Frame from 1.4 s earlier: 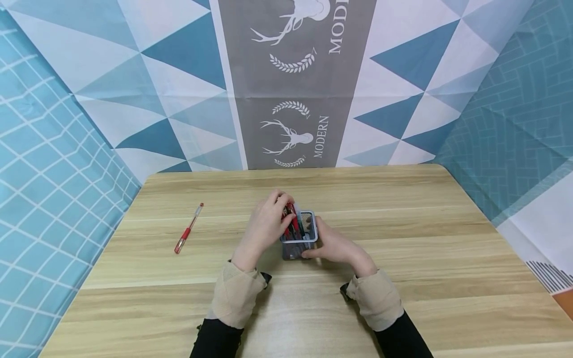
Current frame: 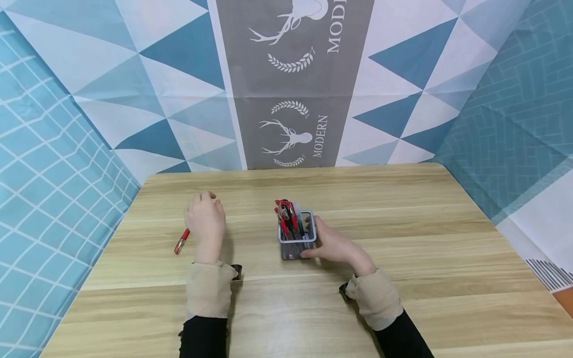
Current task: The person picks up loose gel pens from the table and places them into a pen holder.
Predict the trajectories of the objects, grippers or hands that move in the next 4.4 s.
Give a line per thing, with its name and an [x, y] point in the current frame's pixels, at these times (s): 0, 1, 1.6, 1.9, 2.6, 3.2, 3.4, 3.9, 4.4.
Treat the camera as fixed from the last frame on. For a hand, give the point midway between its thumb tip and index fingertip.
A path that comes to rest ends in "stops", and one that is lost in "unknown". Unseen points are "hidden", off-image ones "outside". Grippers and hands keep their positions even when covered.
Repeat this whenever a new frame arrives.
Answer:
red gel pen: [186, 234] [189, 229] [185, 224] [183, 214] [210, 204] [260, 205] [267, 209] [281, 221] [282, 222]
left hand: [208, 198] [169, 243] [168, 242] [160, 226] [184, 189] [240, 184] [254, 191] [277, 209] [275, 213]

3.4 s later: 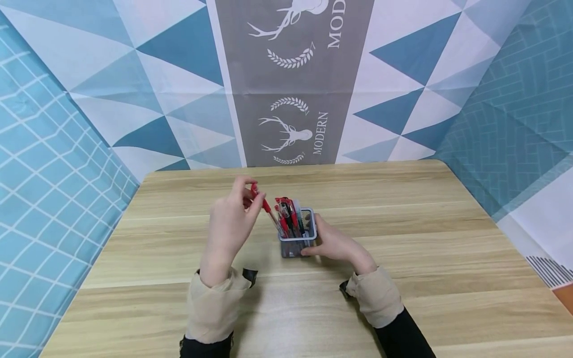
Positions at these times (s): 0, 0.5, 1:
red gel pen: [268, 209] [281, 221] [282, 221]
left hand: [254, 189] [277, 208] [275, 211]

